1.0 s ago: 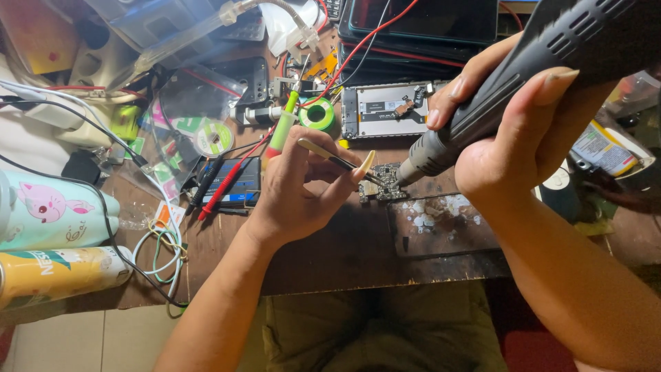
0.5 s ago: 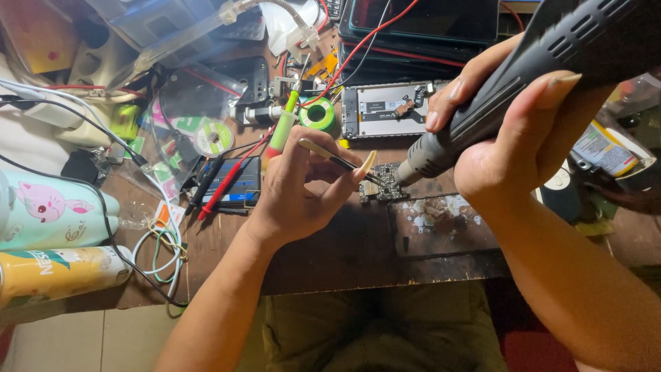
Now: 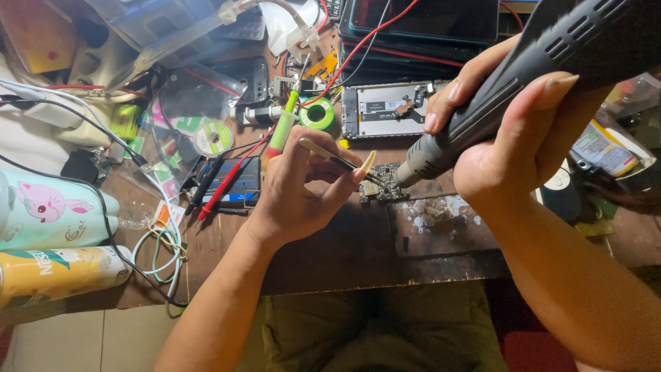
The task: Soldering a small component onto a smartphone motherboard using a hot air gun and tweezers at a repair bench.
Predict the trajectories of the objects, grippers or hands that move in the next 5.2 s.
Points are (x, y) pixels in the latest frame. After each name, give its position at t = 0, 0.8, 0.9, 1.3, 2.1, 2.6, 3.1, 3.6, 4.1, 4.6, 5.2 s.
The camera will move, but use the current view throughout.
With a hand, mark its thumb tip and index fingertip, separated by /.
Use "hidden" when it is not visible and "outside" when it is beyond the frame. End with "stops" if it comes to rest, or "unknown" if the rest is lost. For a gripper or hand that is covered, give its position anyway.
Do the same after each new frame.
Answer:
right hand: (551, 78)/(579, 16) (548, 77)/(577, 17) (554, 77)/(579, 13) (555, 73)/(572, 20) (544, 72)/(560, 16) (550, 73)/(565, 20) (554, 72)/(570, 18) (558, 68)/(571, 25) (557, 68)/(591, 7) (556, 67)/(570, 12) (552, 78)/(575, 23)

